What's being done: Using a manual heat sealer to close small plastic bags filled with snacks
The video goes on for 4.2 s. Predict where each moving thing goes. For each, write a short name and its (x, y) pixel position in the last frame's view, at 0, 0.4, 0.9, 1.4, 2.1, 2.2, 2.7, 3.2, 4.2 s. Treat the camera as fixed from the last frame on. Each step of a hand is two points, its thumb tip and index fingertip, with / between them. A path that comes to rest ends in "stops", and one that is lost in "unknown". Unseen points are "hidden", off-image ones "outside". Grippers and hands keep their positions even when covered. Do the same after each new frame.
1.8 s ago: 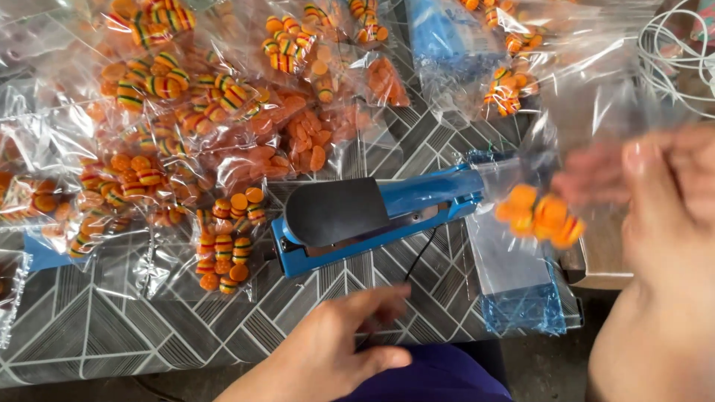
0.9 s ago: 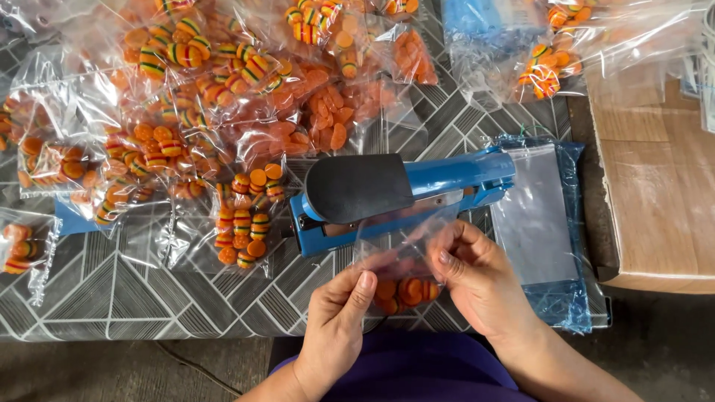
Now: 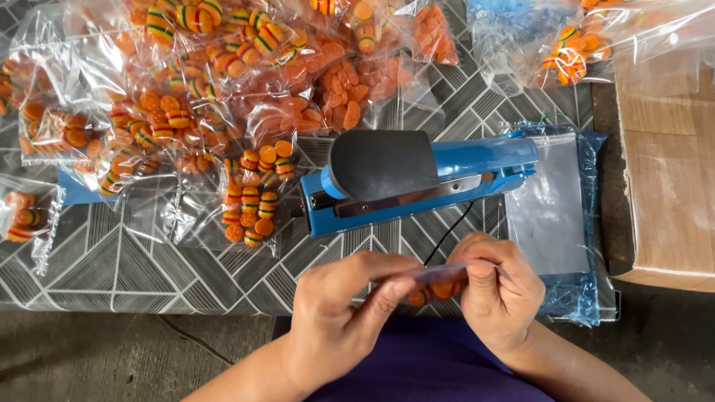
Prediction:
small clear bag of burger gummies: (438, 281) (430, 276) (396, 265) (394, 243) (373, 253) (378, 248) (378, 245) (407, 245) (413, 250)
left hand: (413, 291)/(414, 254) (436, 312)/(439, 302) (366, 217)/(426, 234) (411, 271)/(412, 231) (407, 267)/(393, 262) (408, 263)/(402, 257) (406, 255)/(409, 245) (397, 232)/(409, 214) (369, 225)/(405, 205)
right hand: (476, 266)/(458, 261) (474, 240)/(441, 270) (424, 313)/(401, 277) (402, 244)/(396, 207) (356, 240)/(341, 199) (355, 228)/(343, 197) (382, 237)/(380, 210) (432, 228)/(424, 210) (436, 194)/(400, 218)

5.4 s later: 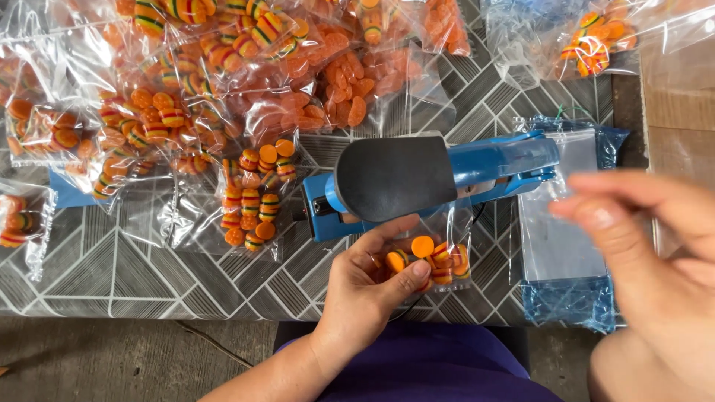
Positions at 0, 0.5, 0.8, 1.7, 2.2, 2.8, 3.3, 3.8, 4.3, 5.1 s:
small clear bag of burger gummies: (427, 250) (426, 252) (425, 250) (424, 252) (426, 251) (425, 252) (424, 250) (425, 249) (425, 246) (397, 256)
blue heat sealer with black handle: (431, 182) (424, 190) (419, 189) (413, 193) (411, 196) (411, 194) (412, 194) (416, 192) (429, 183) (429, 183)
left hand: (424, 268)/(417, 222) (423, 267)/(416, 219) (423, 266)/(415, 219) (424, 269)/(420, 235) (423, 267)/(420, 236) (423, 268)/(419, 233) (423, 264)/(420, 228) (425, 261)/(421, 228) (427, 264)/(422, 229) (425, 271)/(414, 238)
right hand: (574, 197)/(568, 182) (389, 112)/(371, 73) (370, 123)/(364, 87) (360, 128)/(360, 88) (355, 130)/(357, 95) (355, 132)/(357, 100) (359, 129)/(362, 102) (364, 118)/(368, 99) (506, 227)/(516, 222) (419, 249)/(373, 201)

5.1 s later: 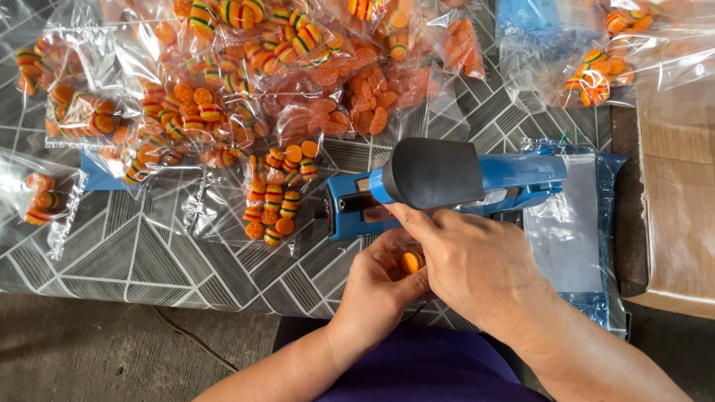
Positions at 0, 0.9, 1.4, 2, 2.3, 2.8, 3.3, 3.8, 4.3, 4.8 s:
small clear bag of burger gummies: (411, 257) (434, 256) (440, 259) (450, 262) (447, 261) (451, 269) stops
left hand: (439, 272)/(428, 241) (438, 272)/(431, 236) (442, 274)/(435, 237) (446, 272)/(424, 218) (445, 270)/(414, 214) (424, 258)/(400, 213) (425, 259)/(396, 222) (430, 257)/(406, 236) (435, 254)/(424, 210) (443, 249)/(434, 257)
right hand: (432, 252)/(392, 203) (488, 233)/(466, 203) (495, 241)/(480, 193) (476, 244)/(453, 233) (469, 245)/(455, 240) stops

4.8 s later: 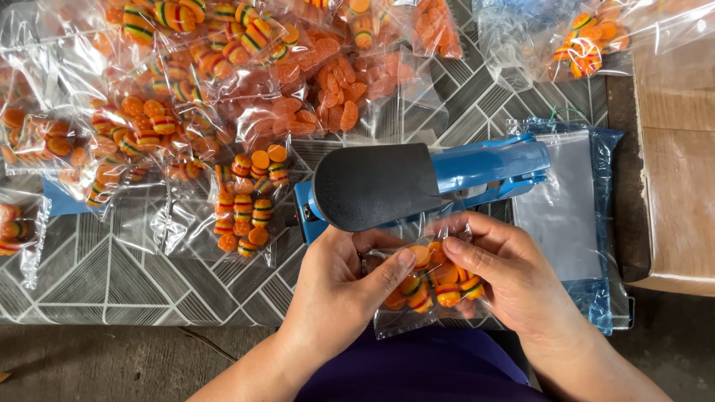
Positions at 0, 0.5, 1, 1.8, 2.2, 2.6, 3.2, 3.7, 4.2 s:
small clear bag of burger gummies: (428, 270) (432, 273) (427, 272) (429, 273) (430, 273) (432, 275) (408, 261) (262, 303) hidden
left hand: (414, 253)/(408, 261) (416, 258)/(420, 264) (392, 227)/(408, 245) (372, 209)/(397, 212) (362, 217)/(398, 229) (361, 213)/(407, 248) (362, 254)/(372, 259) (208, 257)/(230, 258) outside
right hand: (449, 243)/(429, 238) (449, 242)/(426, 238) (448, 243)/(425, 238) (451, 237)/(423, 232) (453, 236)/(426, 231) (453, 238)/(429, 231) (444, 255)/(433, 245) (489, 266)/(471, 277) (569, 255)/(550, 249)

